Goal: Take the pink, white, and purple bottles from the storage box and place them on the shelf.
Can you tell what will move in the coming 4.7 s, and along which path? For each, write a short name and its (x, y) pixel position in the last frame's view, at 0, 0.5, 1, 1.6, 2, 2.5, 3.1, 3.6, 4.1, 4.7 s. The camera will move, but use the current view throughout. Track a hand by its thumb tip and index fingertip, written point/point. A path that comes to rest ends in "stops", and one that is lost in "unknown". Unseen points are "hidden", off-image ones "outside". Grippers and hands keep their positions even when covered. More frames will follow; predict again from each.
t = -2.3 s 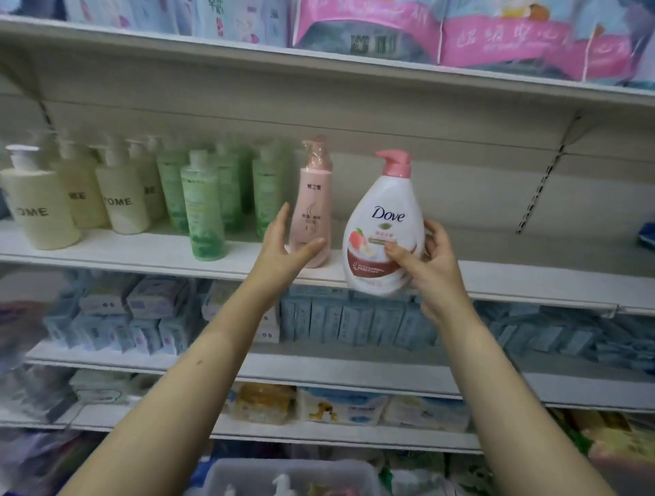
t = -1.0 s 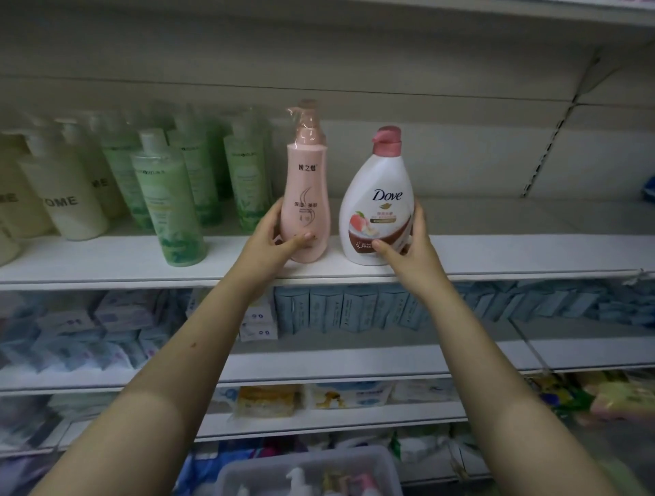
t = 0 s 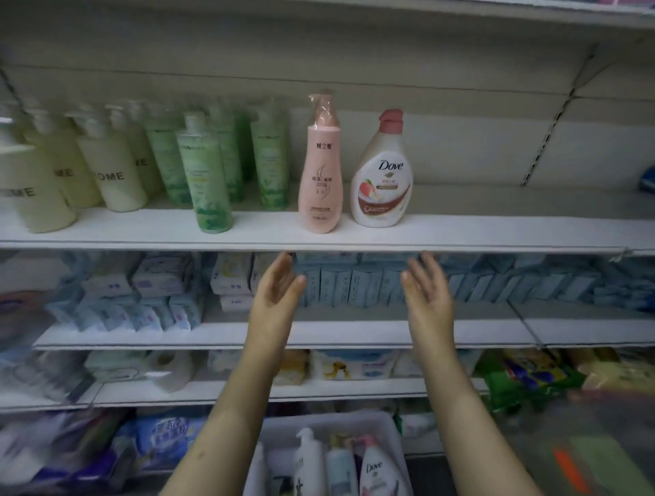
white Dove bottle with pink pump: (379, 473) (379, 473) (379, 473) (381, 480) (381, 484) (405, 459) (444, 345) (431, 296) (411, 213) (401, 186)
left hand: (302, 279)/(288, 253) (296, 478)/(294, 463) outside outside outside (393, 476)/(385, 465) (444, 367)/(405, 340) (410, 327)/(387, 284) (398, 242)/(382, 199) (388, 210)/(378, 173)
right hand: (403, 276)/(420, 253) outside/(409, 483) outside/(410, 495) outside/(394, 492) outside/(400, 494) (427, 478)/(419, 471) (470, 368)/(452, 340) (463, 335)/(448, 283) (420, 244)/(434, 199) (407, 213)/(416, 182)

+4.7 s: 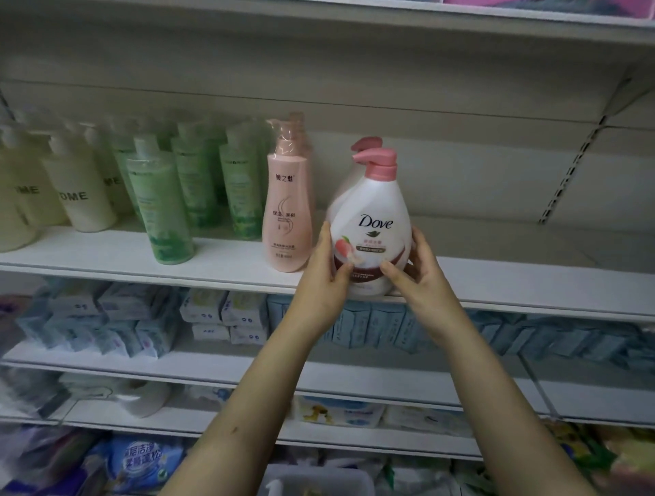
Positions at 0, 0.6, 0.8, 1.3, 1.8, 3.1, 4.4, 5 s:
white Dove bottle with pink pump: (370, 230) (369, 217) (368, 212) (369, 217) stops
left hand: (354, 258)/(344, 213) (350, 248)/(338, 209) (348, 240)/(330, 207) (349, 250)/(333, 215) (331, 291)/(330, 260) outside outside outside
right hand: (379, 262)/(394, 224) (377, 246)/(395, 211) (375, 240)/(392, 207) (377, 248)/(395, 213) (393, 276)/(415, 246) outside outside outside

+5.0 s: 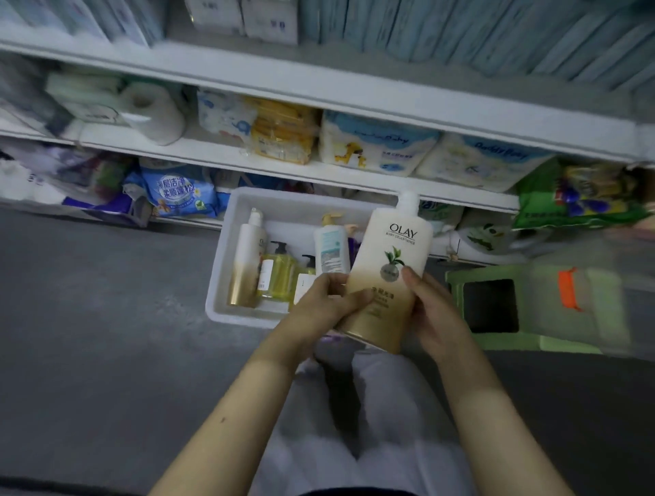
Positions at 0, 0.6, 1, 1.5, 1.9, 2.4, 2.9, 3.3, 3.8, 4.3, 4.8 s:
white and gold Olay bottle with green leaf: (386, 276) outside hidden hidden hidden hidden hidden outside outside stops
left hand: (373, 292)/(355, 279) (634, 182)/(560, 165) outside outside unknown
right hand: (400, 273)/(390, 265) outside outside unknown

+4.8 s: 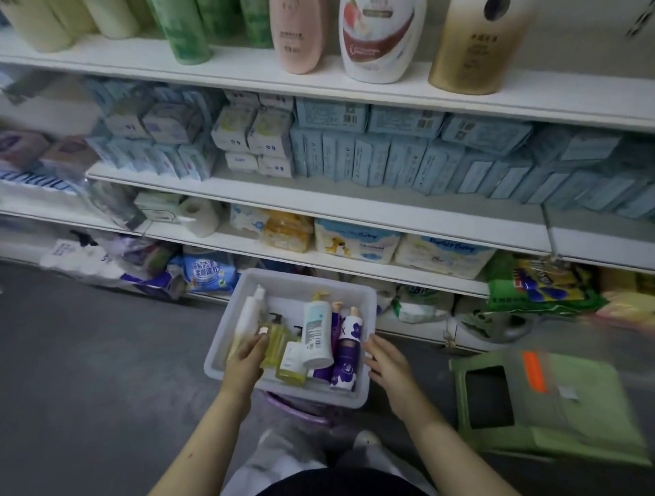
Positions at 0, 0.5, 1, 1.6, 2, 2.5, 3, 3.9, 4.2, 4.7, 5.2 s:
white and gold Olay bottle with pink flowers: (247, 325) (247, 325) (242, 318) (247, 316) (251, 319) (252, 320) (252, 319) (244, 327) (239, 334) (288, 319) (446, 292)
left hand: (268, 338)/(268, 335) (216, 322)/(216, 321) (231, 327)/(225, 324) (250, 326)/(243, 333) (251, 332)/(243, 329) (244, 343)/(235, 326) (242, 343)/(242, 333) (236, 336)/(240, 326) (225, 339)/(231, 328) (242, 339)/(263, 316) (417, 350)/(425, 298)
right hand: (367, 341)/(367, 334) (295, 327)/(299, 330) (276, 342)/(275, 344) (276, 341)/(274, 343) (283, 344)/(281, 347) (291, 344)/(291, 348) (295, 349)/(294, 352) (282, 344)/(281, 348) (257, 341)/(253, 347) (271, 328)/(279, 317) (467, 340)/(470, 294)

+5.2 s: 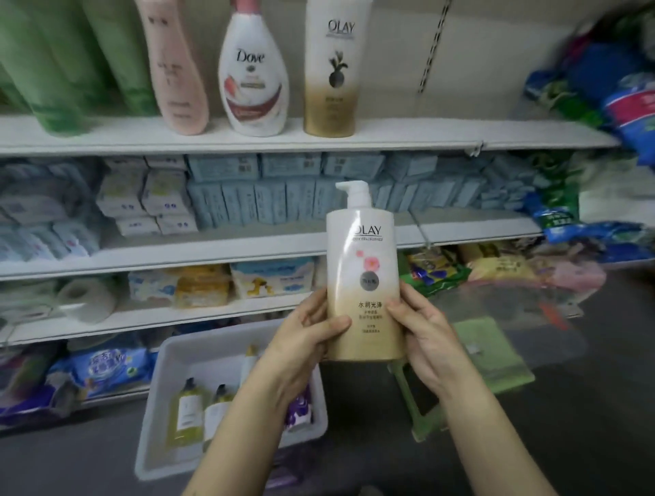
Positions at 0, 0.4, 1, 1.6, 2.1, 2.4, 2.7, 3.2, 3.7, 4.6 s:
white and gold Olay bottle with pink flowers: (363, 283) (397, 211) (341, 95) (347, 53) (345, 61) (342, 58) (340, 53) (341, 53) (346, 56) (333, 57)
left hand: (355, 327)/(349, 290) (382, 249)/(374, 218) (326, 148)/(320, 93) (339, 98)/(324, 63) (330, 108)/(320, 74) (331, 99)/(321, 69) (333, 89)/(317, 78) (329, 93)/(315, 82) (333, 98)/(320, 87) (236, 225)/(245, 220)
right hand: (386, 305)/(379, 277) (411, 245)/(398, 205) (352, 152)/(367, 105) (356, 102)/(364, 67) (353, 104)/(364, 67) (350, 101)/(362, 64) (346, 99)/(358, 61) (344, 95)/(356, 58) (348, 102)/(349, 71) (302, 237)/(302, 224)

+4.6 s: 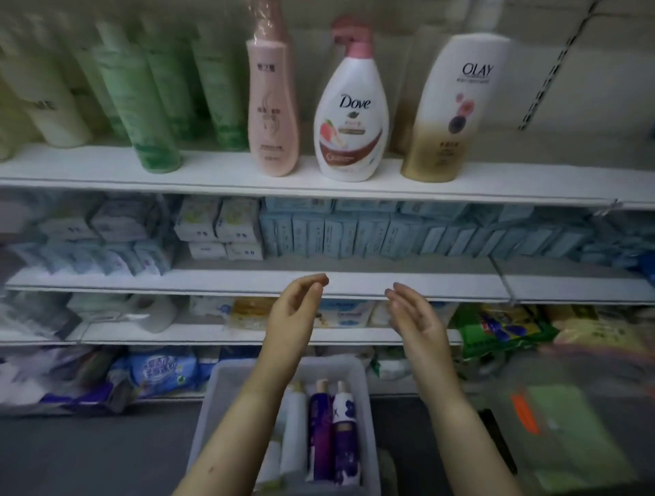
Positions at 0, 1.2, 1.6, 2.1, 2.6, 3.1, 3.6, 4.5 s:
yellow bottle with black pump and white label: hidden (229, 438) (230, 438) (230, 438) (230, 442) (230, 433) (229, 433) (244, 404)
left hand: (318, 285)/(329, 279) (226, 456)/(213, 453) (233, 445)/(213, 446) (228, 442)/(211, 451) (221, 442)/(234, 454) (223, 434)/(228, 448) (222, 440)/(229, 448) (231, 421)/(244, 425)
right hand: (390, 306)/(390, 287) (292, 444)/(292, 441) (288, 429)/(288, 428) (287, 426)/(286, 426) (290, 428)/(290, 429) (287, 428)/(286, 430) (247, 403)/(249, 401) (250, 393)/(255, 376)

